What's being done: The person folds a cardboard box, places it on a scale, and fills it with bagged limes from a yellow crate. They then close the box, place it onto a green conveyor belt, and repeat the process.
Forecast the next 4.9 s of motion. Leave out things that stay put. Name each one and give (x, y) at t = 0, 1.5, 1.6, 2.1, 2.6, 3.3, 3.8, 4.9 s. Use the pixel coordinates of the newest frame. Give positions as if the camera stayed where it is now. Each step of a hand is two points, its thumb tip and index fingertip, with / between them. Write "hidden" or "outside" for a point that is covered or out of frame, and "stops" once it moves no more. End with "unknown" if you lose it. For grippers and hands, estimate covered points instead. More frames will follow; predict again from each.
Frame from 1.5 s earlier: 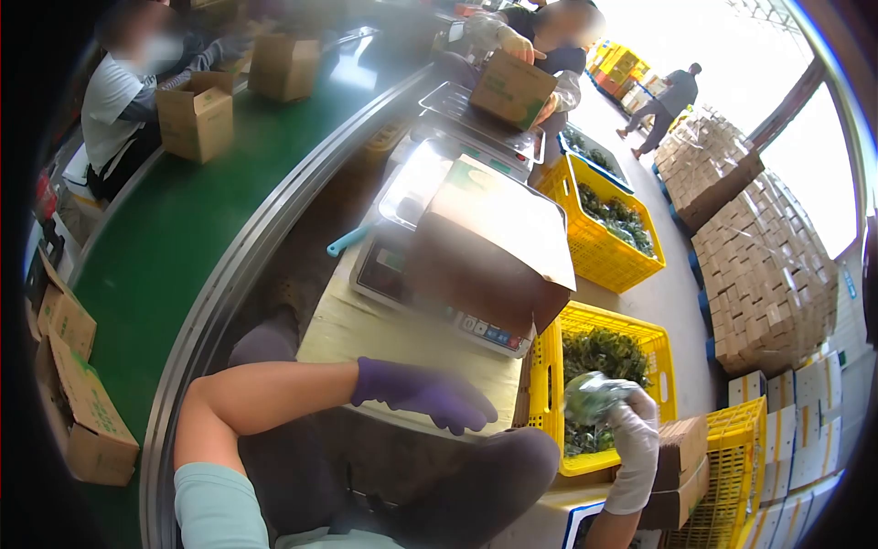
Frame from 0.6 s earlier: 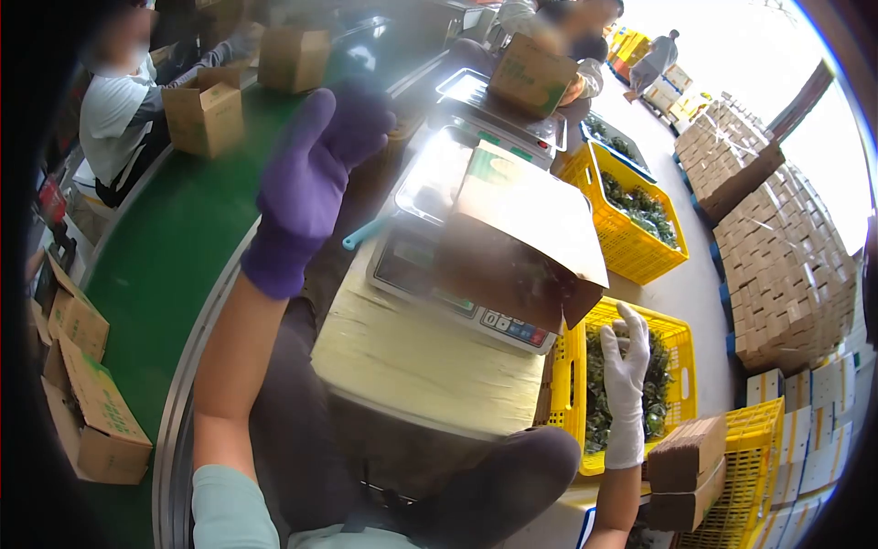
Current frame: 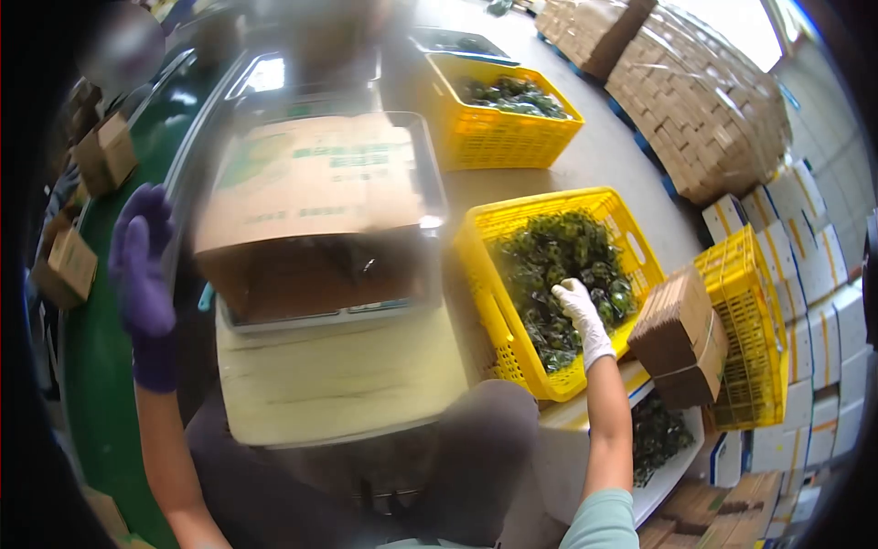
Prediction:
cardboard box with green print: (316, 213) (316, 213) (316, 213) (316, 213) (316, 213) (316, 213) (335, 196) (326, 377)
bagged lime: hidden hidden hidden (561, 244) (305, 336) (305, 260) (305, 260) hidden
left hand: (131, 221)/(144, 189) (144, 258)/(136, 208) (142, 258)/(131, 211) (143, 267)/(133, 218) (124, 324)/(122, 260) (126, 325)/(130, 265) (243, 121)/(263, 114) (202, 342)/(232, 322)
right hand: (550, 286)/(559, 280) (563, 282)/(581, 258) (553, 256)/(569, 231) (558, 245)/(557, 249) (353, 328)/(342, 344) (495, 245)/(477, 242) (383, 111)/(377, 106) (376, 454)/(328, 329)

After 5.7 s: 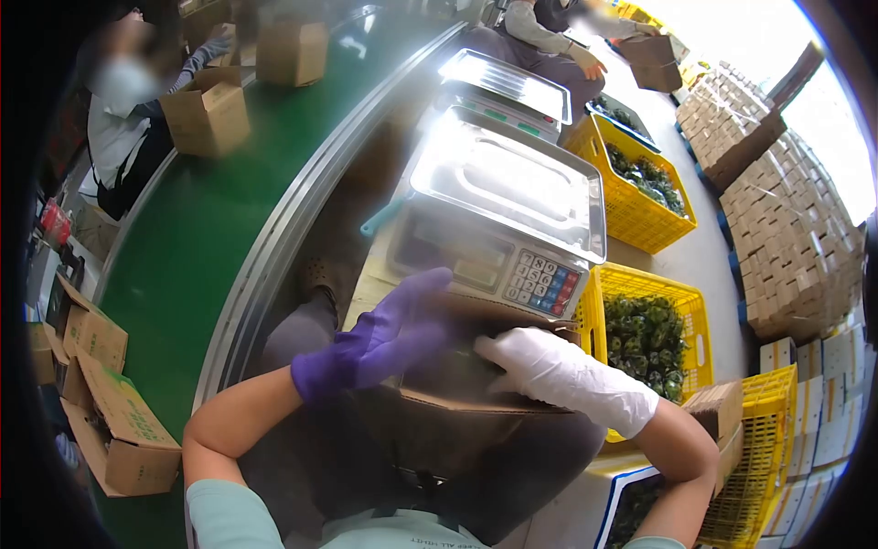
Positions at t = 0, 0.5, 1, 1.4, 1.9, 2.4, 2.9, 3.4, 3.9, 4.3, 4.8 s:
cardboard box with green print: (466, 364) (466, 355) (461, 350) (463, 352) (481, 324) (480, 343) (478, 362) (421, 248) (464, 34) stops
right hand: (496, 387)/(491, 357) (466, 369)/(466, 334) (481, 354)/(480, 333) (531, 382)/(523, 345) (530, 328)/(543, 295) unknown

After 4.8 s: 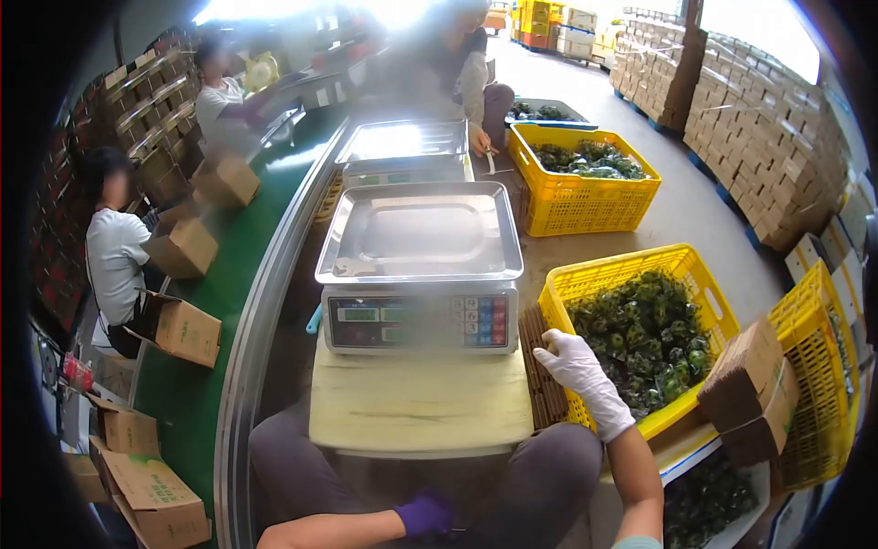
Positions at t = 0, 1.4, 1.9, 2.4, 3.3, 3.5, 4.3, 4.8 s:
cardboard box with green print: hidden (617, 311) (415, 334) (469, 416) (406, 410) (395, 386) (464, 384) (572, 332)
left hand: (443, 524)/(441, 518) (456, 525)/(458, 510) (324, 418)/(350, 371) (369, 466)/(398, 429) (394, 380)/(415, 334) (403, 376)/(398, 303) (416, 434)/(398, 319) (511, 339)/(520, 323)
right hand: (538, 355)/(550, 341) (654, 379)/(673, 351) (545, 412)/(563, 364) (486, 397)/(540, 314) (434, 444)/(455, 426) (414, 430)/(450, 412) (588, 333)/(615, 280) (640, 395)/(660, 360)

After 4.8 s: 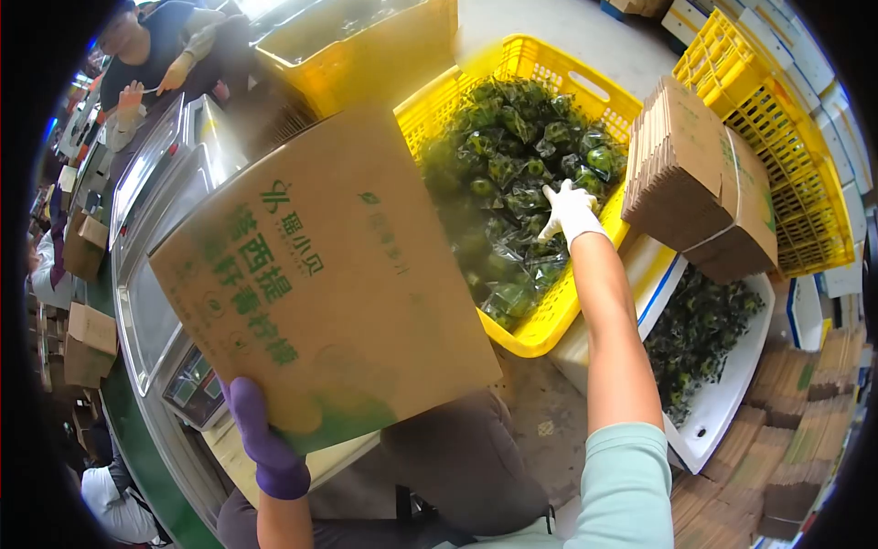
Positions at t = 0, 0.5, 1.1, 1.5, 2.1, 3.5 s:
cardboard box with green print: (327, 281) (322, 287) (343, 289) (338, 290) (318, 340) (103, 380)
handful of bagged limes: (565, 199) (544, 188) (523, 199) (518, 180) hidden hidden
left hand: (225, 384)/(241, 336) (230, 374)/(252, 332) (248, 374)/(264, 324) (243, 360)/(265, 320) (248, 418)/(256, 375) unknown
right hand: (544, 242)/(549, 184) (532, 227)/(533, 187) (524, 212)/(523, 191) (518, 189)/(519, 166) outside/(201, 348) (101, 335)/(92, 312)

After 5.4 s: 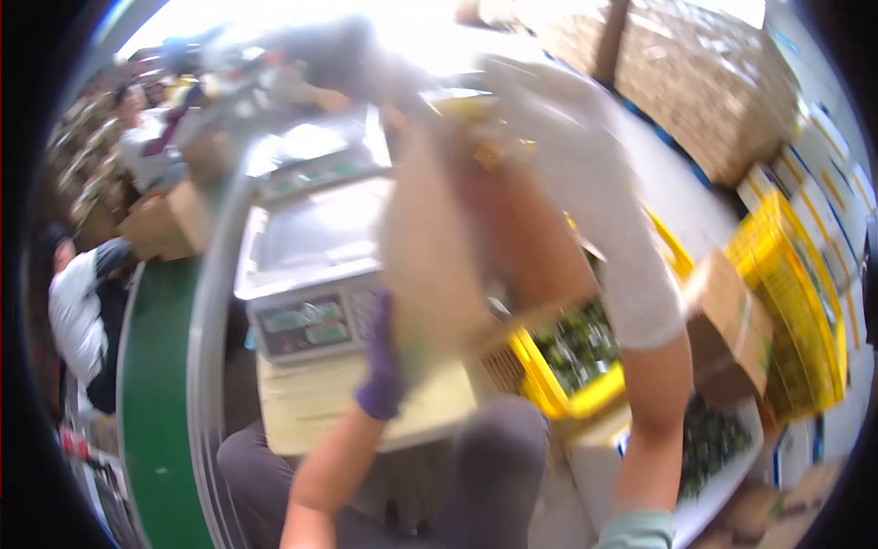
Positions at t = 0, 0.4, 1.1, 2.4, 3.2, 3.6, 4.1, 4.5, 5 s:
cardboard box with green print: (473, 240) (504, 292) (508, 310) (541, 305) (521, 279) (522, 295) (413, 301) (284, 271) (236, 244)
bagged lime: hidden hidden hidden hidden hidden hidden (591, 173) (139, 278) hidden
left hand: (372, 297)/(420, 273) (430, 325)/(475, 316) (442, 335)/(484, 331) (456, 336)/(509, 325) (435, 316)/(487, 307) (433, 327)/(477, 325) (316, 365)/(372, 346) (231, 356)/(253, 318) (212, 316)/(232, 275)
right hand: (483, 99)/(469, 84) (518, 256)/(525, 246) (556, 327)/(558, 320) (568, 348)/(545, 292) (586, 250)/(583, 255) (593, 269)/(594, 273) (641, 222)/(640, 193) (161, 296)/(115, 244) (166, 290)/(179, 229)

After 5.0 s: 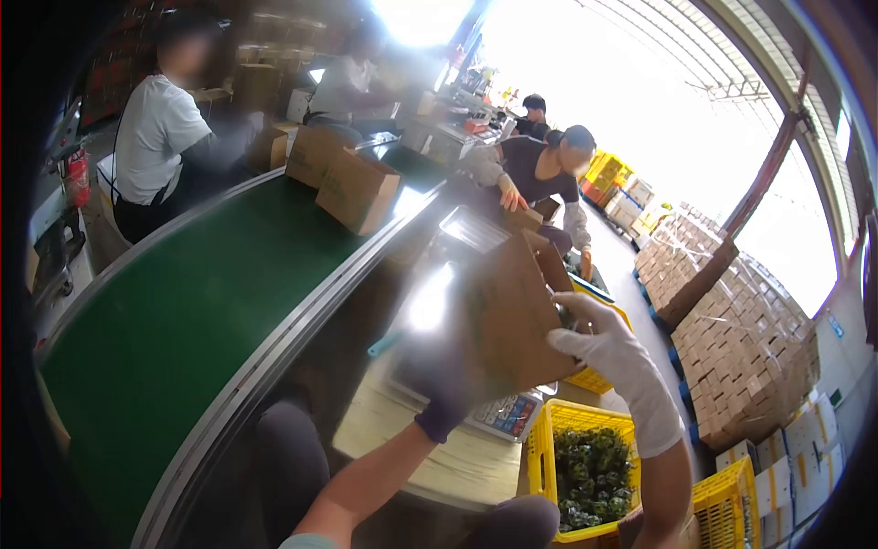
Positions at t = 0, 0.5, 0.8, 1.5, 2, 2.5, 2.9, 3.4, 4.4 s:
cardboard box with green print: (514, 318) (493, 291) (494, 322) (482, 343) (482, 343) (482, 343) (483, 340) (487, 345) (464, 432)
left hand: (453, 339)/(481, 327) (502, 317)/(511, 324) (484, 368)/(495, 364) (436, 529)/(421, 523) (455, 527)/(435, 524) (505, 467)/(522, 473) (473, 265)/(479, 270) (474, 274)/(482, 283) (456, 407)/(457, 374)
right hand: (551, 339)/(555, 306) (531, 317)/(528, 293) (514, 363)/(515, 334) (557, 433)/(569, 415) (542, 494)/(544, 493) (584, 457)/(587, 456) (542, 316)/(528, 316) (564, 333)/(573, 323) (498, 489)/(532, 405)

